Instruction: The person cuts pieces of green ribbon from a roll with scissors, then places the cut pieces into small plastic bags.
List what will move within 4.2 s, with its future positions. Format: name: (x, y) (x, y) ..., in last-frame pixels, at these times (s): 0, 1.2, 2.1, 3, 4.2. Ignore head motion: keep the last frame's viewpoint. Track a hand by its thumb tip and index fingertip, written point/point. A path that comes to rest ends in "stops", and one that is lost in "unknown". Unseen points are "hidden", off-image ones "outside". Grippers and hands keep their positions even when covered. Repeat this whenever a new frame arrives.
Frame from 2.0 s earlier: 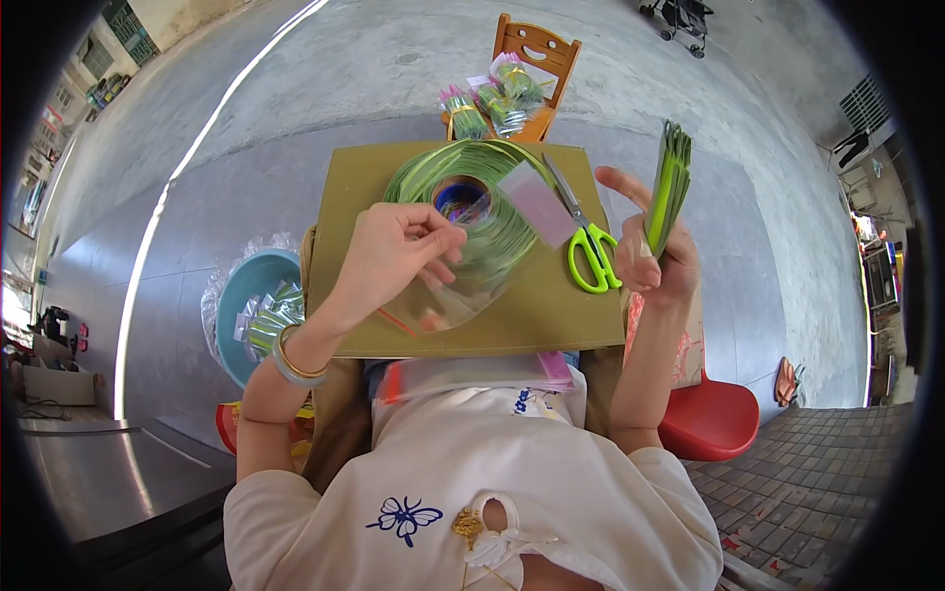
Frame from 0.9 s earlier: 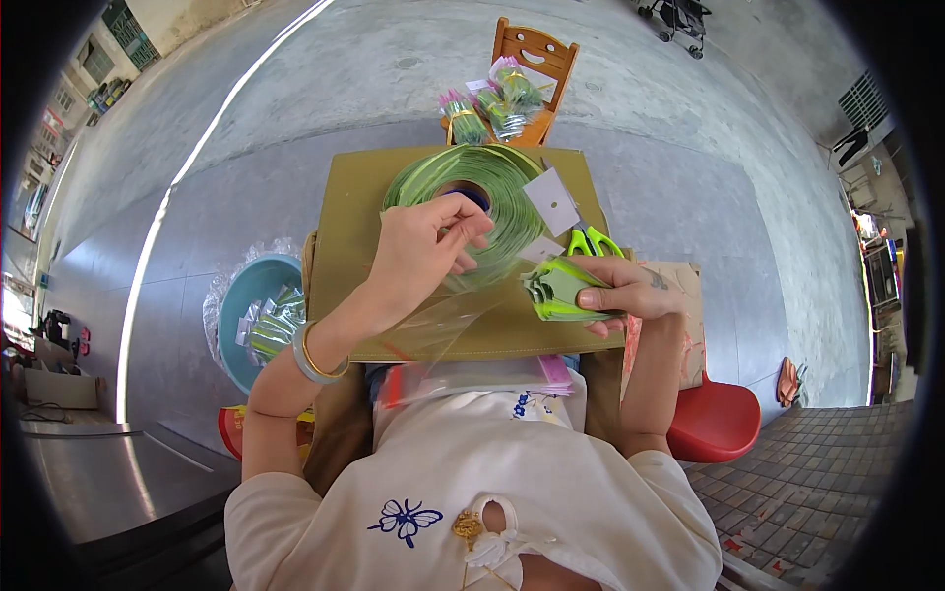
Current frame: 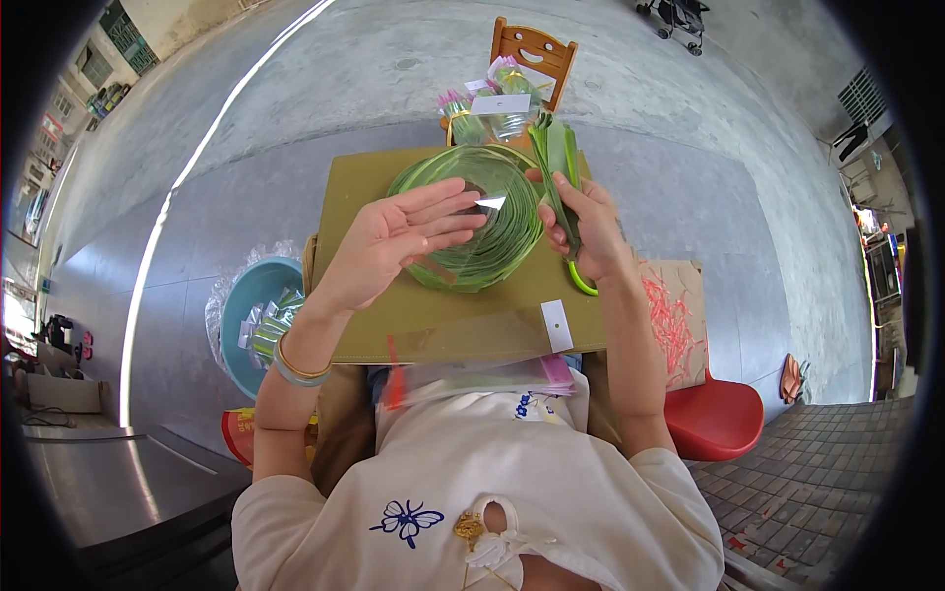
folded green ribbon bundle: (558, 185) (478, 277) (472, 231) (455, 223) (436, 238)
clear plastic bag with white header: (495, 170) (445, 200) (448, 202) (440, 208) (423, 226)
left hand: (434, 235)/(462, 184) (445, 247)/(489, 210) (444, 253)/(483, 235) (445, 255)/(470, 234) (471, 287)/(445, 219)
right hand: (554, 175)/(536, 185) (476, 252)/(467, 281) (478, 264)/(467, 284) (491, 244)/(469, 267) (475, 291)/(467, 258)

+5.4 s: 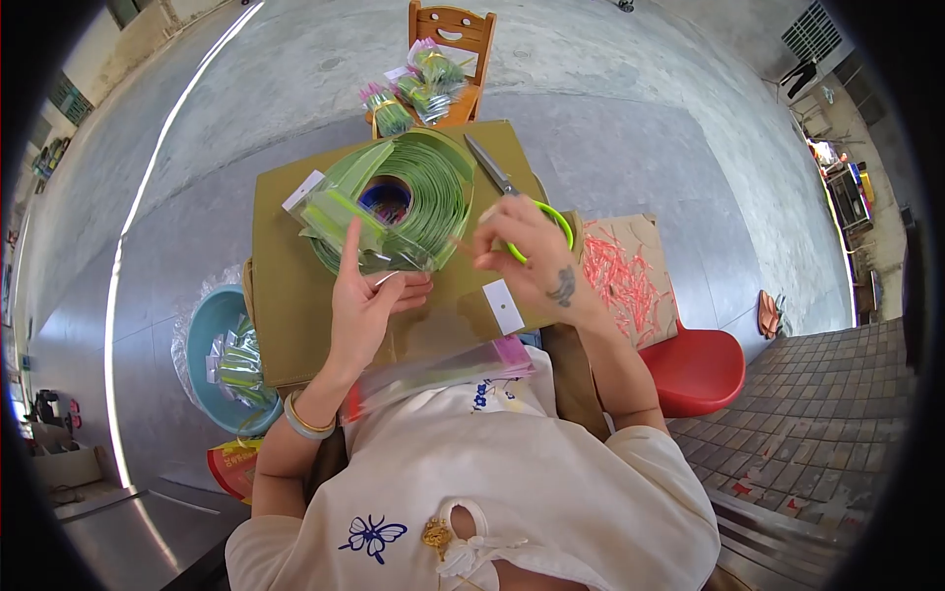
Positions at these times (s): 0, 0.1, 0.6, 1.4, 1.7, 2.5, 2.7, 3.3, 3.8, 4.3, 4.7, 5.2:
folded green ribbon bundle: (351, 226) (360, 232) (381, 233) (374, 237) (378, 243) stops
clear plastic bag with white header: (354, 229) (366, 235) (384, 237) (375, 240) (377, 239) (378, 242) (378, 242) (378, 233) stops
thin red peel-off strip: (461, 245) (617, 162) hidden hidden hidden hidden hidden hidden hidden hidden hidden hidden
left hand: (402, 279)/(359, 224) (417, 292)/(380, 228) (367, 296)/(336, 252) (383, 302)/(386, 295) (389, 305)/(391, 294) (398, 311)/(394, 299) (400, 319)/(383, 315) (376, 305)/(373, 309) (372, 304)/(372, 312) (373, 303)/(372, 313) (377, 304)/(374, 314) (383, 296)/(385, 303)
right hand: (496, 248)/(502, 242) (613, 187)/(615, 190) (596, 311)/(602, 308) (427, 293)/(414, 265) (421, 299)/(415, 287) (426, 306)/(423, 296) (424, 313)/(427, 299) (413, 291)/(420, 297) (410, 290)/(418, 294) (411, 281)/(420, 280) (416, 266)/(423, 266) (406, 285)/(437, 279)

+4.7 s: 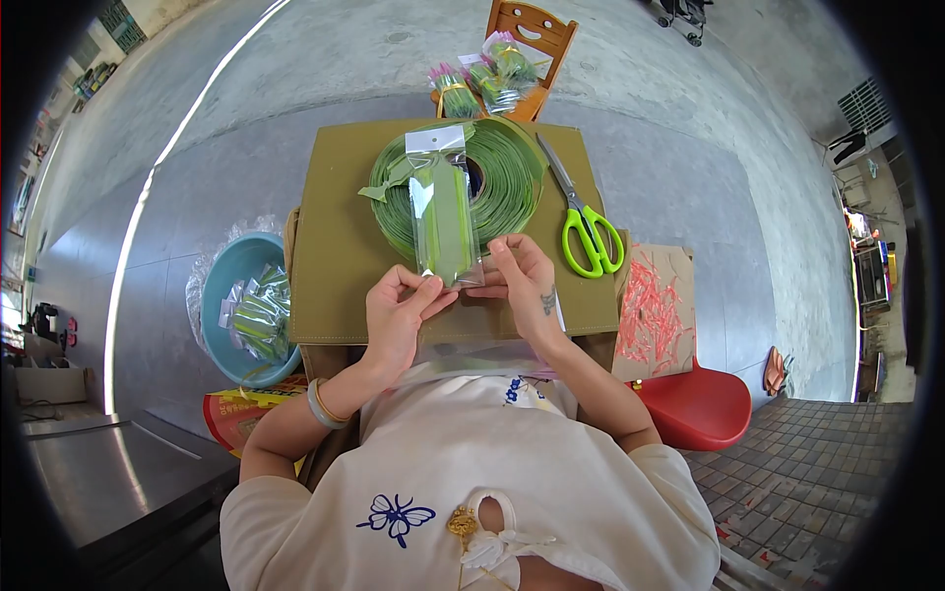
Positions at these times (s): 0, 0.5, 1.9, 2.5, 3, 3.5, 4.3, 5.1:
green-handled scissors: (574, 204) (574, 204) (576, 200) (577, 204) (576, 203) (575, 204) (606, 188) (419, 269)
left hand: (435, 280)/(430, 289) (450, 272)/(447, 280) (521, 114)/(510, 117) (322, 231)/(312, 174) (257, 288)/(253, 286) (282, 217)/(274, 190) (225, 266)/(221, 263) (337, 196)/(340, 208)
right hand: (484, 250)/(489, 251) (474, 266)/(506, 267) (584, 233)/(586, 226) (585, 234)/(596, 223) (580, 233)/(602, 225) (579, 234)/(601, 228) (607, 214)/(604, 218) (449, 305)/(442, 333)

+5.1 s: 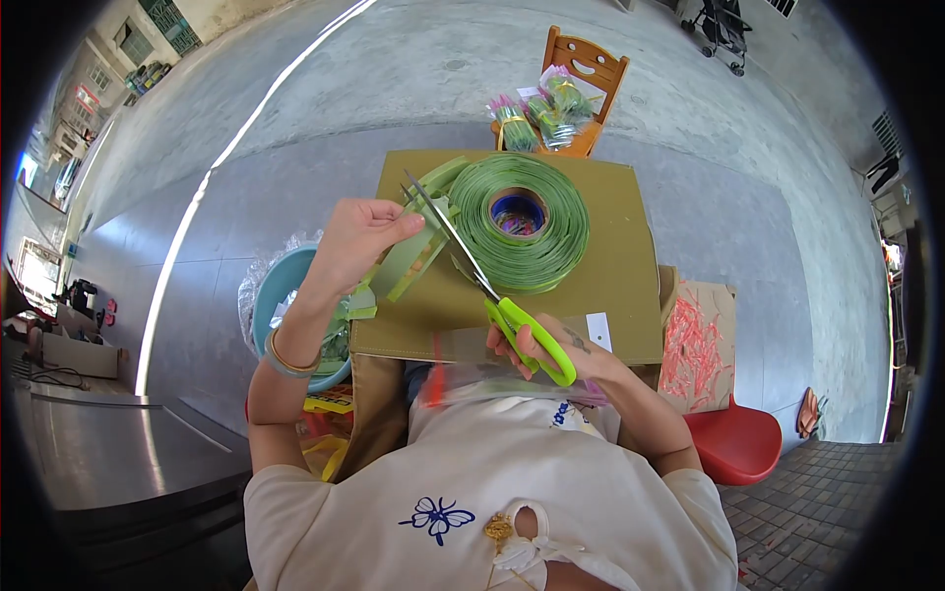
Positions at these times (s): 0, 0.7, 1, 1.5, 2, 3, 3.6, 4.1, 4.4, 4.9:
green-handled scissors: (490, 293) (494, 291) (616, 207) (618, 216) (620, 228) stops
long green ribbon strip: (402, 263) (397, 266) (278, 325) (534, 232) (544, 234) (542, 230) (508, 230) (488, 157) (559, 177) (623, 180)
left hand: (417, 219)/(417, 230) (412, 223)/(413, 233) (250, 312)/(250, 310) (592, 160)/(584, 161) (569, 229)/(572, 229) (519, 193)/(547, 194) (404, 285)/(414, 287) (487, 114)/(478, 125) (352, 206)/(362, 194) (451, 235)/(458, 227)
right hand: (517, 327)/(503, 353) (507, 330)/(526, 350) (615, 244)/(630, 246) (607, 216)/(586, 192) (665, 150)/(649, 146) (609, 165)/(587, 155) (669, 157)/(651, 139) (586, 116)/(543, 107) (686, 148)/(654, 124) (781, 176)/(761, 142)

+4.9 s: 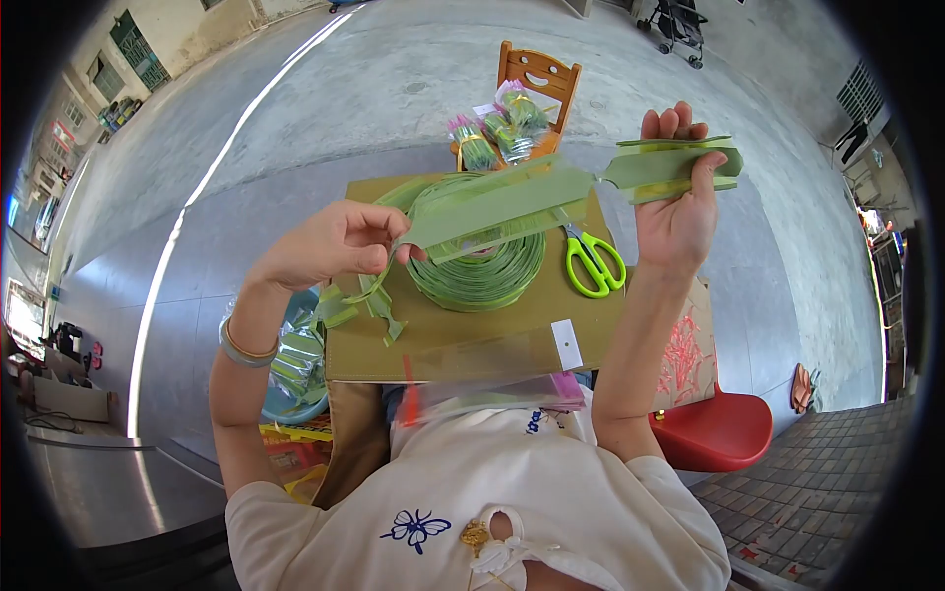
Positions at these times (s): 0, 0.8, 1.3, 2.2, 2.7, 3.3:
long green ribbon strip: (554, 189) (468, 195) (516, 186) (482, 196) (576, 204) (506, 221)
left hand: (394, 261)/(403, 252) (526, 135)/(508, 126) (455, 157)/(489, 203) (503, 125)/(506, 124) (473, 297)/(496, 295) (461, 236)/(468, 223)
right hand: (725, 160)/(698, 129) (576, 130)/(462, 115) (556, 123)/(534, 121) (556, 142)/(467, 131) (634, 134)/(625, 128) (542, 167)/(493, 184)

